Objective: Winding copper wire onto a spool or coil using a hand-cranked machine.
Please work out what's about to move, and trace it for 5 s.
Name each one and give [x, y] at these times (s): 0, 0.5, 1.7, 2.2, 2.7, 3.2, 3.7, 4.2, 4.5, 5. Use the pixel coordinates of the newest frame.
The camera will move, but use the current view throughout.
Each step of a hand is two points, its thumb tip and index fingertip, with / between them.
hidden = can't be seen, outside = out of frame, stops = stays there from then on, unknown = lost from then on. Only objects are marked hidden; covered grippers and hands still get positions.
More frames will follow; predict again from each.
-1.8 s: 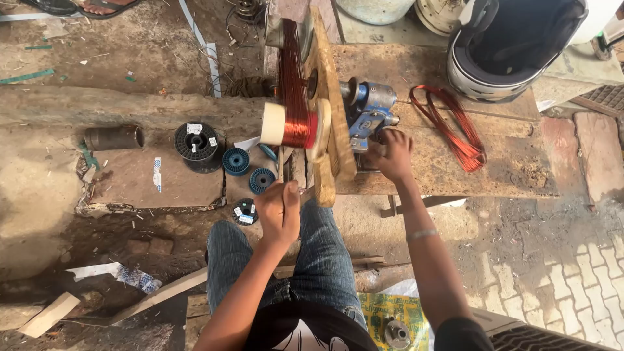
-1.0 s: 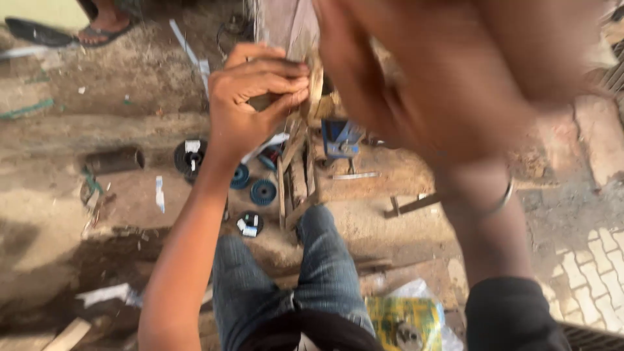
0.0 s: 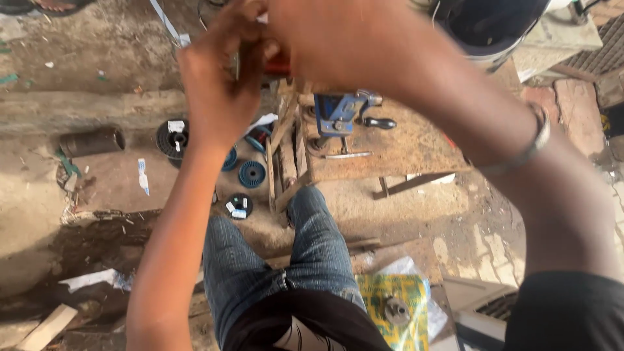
copper wire coil: [277, 64] [279, 53] [281, 20] [281, 20] [281, 20] [281, 20] [265, 47] [228, 71] [274, 149] [297, 190]
left hand: [253, 42]/[270, 46] [279, 55]/[276, 46] [317, 152]/[307, 132] [267, 44]/[266, 57] [249, 21]/[256, 37] [270, 62]/[275, 73] outside outside [259, 112]/[260, 147] [287, 180]/[288, 178]
right hand: [285, 40]/[295, 32] [316, 71]/[326, 64] [429, 243]/[423, 232] [353, 36]/[357, 44] outside [366, 68]/[373, 57] [261, 123]/[246, 127] [243, 119]/[230, 113] [278, 161]/[271, 155] [286, 189]/[303, 184]

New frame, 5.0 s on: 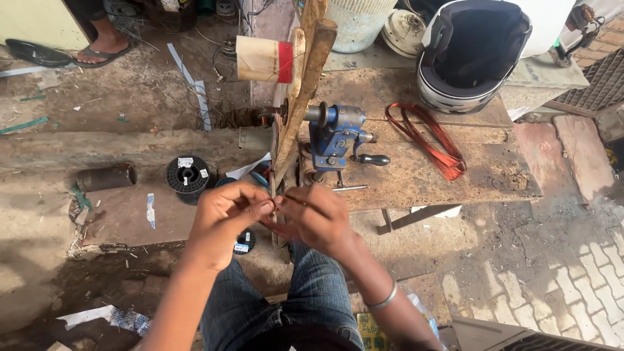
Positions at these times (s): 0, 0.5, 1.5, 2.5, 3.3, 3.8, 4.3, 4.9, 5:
wooden winding frame with cream bobbins: [302, 90] [302, 90] [302, 90] [302, 90] [290, 122] [288, 111] [296, 120] stops
blue crank with black handle: [371, 159] [371, 159] [371, 159] [371, 159] [372, 165] [373, 176] [393, 152] [376, 90] [371, 105]
copper wire coil: [277, 216] [278, 198] [276, 206] [284, 211] [423, 140] stops
left hand: [274, 208]/[275, 207] [279, 191]/[275, 191] [269, 201]/[271, 196] [193, 172]/[216, 163] [254, 118]/[268, 128] [268, 247]/[277, 266] [272, 248]/[279, 267] [265, 247]/[271, 266] [263, 249]/[270, 267]
right hand: [272, 217]/[287, 212] [277, 188]/[281, 191] [284, 187]/[286, 180] [371, 240]/[362, 247] [352, 171]/[354, 162] [341, 180]/[363, 186] [391, 127]/[399, 154] [379, 66]/[382, 75] [370, 84]/[372, 92]

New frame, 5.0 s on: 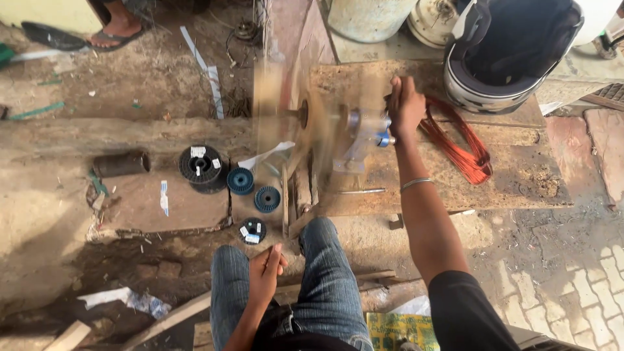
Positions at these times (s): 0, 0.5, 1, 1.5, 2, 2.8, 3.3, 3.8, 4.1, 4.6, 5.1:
blue crank with black handle: [398, 102] [390, 172] [432, 98] [385, 142] [421, 167] [384, 157] [427, 140] [395, 109] [388, 173] [434, 106] [385, 147]
copper wire coil: [288, 98] [300, 94] [283, 109] [300, 109] [282, 104] [287, 95] [301, 112] [285, 97] [287, 99] [305, 103] [277, 103]
right hand: [396, 78]/[398, 85] [385, 162]/[386, 162] [447, 68]/[439, 75] [379, 132]/[381, 121] [431, 140]/[427, 147] [376, 147]/[381, 137] [444, 109]/[439, 120] [387, 101]/[389, 99] [384, 166]/[382, 161] [462, 70]/[448, 70] [380, 139]/[379, 136]

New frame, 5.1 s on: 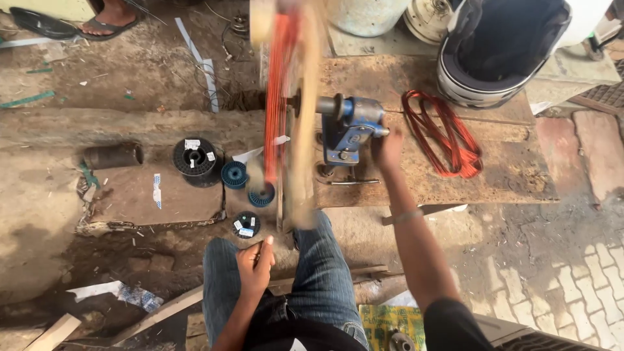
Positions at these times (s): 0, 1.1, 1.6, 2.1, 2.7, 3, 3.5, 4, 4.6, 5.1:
blue crank with black handle: [382, 141] [388, 119] [405, 163] [402, 86] [398, 174] [428, 112] [388, 134] [420, 160] [392, 113] [406, 172]
copper wire coil: [277, 96] [289, 106] [283, 93] [296, 115] [280, 89] [285, 84] [290, 120] [277, 93] [277, 98] [284, 98]
right hand: [378, 133]/[376, 131] [370, 123]/[380, 104] [401, 149]/[408, 174] [406, 64]/[402, 74] [399, 162]/[396, 165] [450, 80]/[435, 92] [382, 129]/[381, 126] [428, 135]/[423, 146] [387, 111]/[389, 104] [406, 157]/[404, 176]

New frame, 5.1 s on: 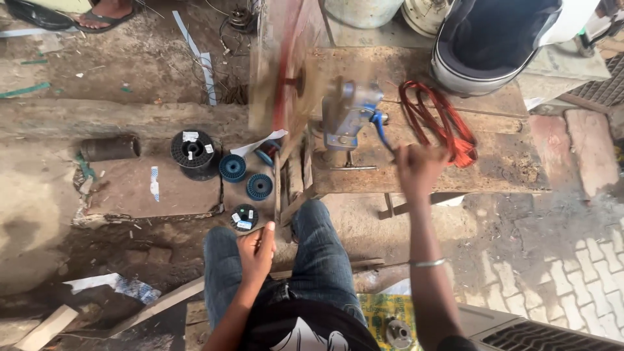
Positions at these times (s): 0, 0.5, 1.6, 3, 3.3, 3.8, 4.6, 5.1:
wooden winding frame with cream bobbins: [307, 86] [316, 93] [314, 95] [325, 75] [324, 77] hidden hidden hidden
blue crank with black handle: [404, 156] [405, 76] [418, 77] [385, 138] stops
copper wire coil: [284, 83] [284, 76] [285, 79] [311, 65] hidden hidden hidden [297, 65]
left hand: [271, 226]/[273, 248] [277, 229]/[278, 251] [269, 214]/[271, 238] [309, 85]/[316, 71] [308, 62]/[308, 59] [276, 52]/[285, 45] [257, 68]/[276, 72] [281, 75]/[289, 75]
right hand: [404, 141]/[402, 161] [407, 62]/[406, 73] [433, 51]/[420, 72] [385, 38]/[377, 42] [331, 44]/[314, 2] [306, 60]/[315, 60] [306, 42]/[304, 31] [313, 117]/[323, 101]

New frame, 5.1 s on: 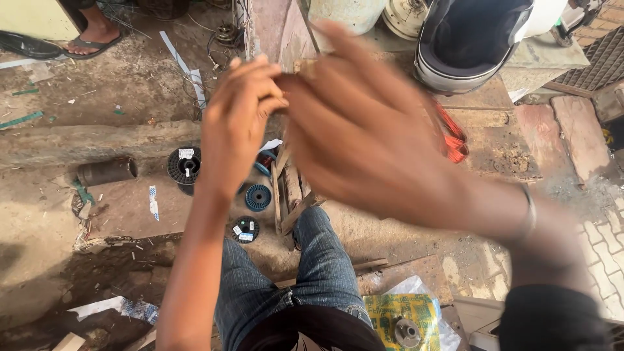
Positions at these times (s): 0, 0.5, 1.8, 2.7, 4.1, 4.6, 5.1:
copper wire coil: [287, 82] [289, 83] [289, 83] [261, 93] [296, 208] [241, 185] [293, 212]
left hand: [272, 92]/[280, 91] [331, 101]/[313, 139] [283, 102]/[283, 106] [302, 25]/[282, 56] [280, 181]/[274, 187] [261, 196]/[264, 186] [282, 197]/[283, 189]
right hand: [305, 131]/[313, 116] [425, 208]/[404, 225] [337, 108]/[335, 111] [268, 134]/[247, 131] [291, 181]/[293, 177] [302, 184]/[289, 179] [303, 172]/[304, 175]

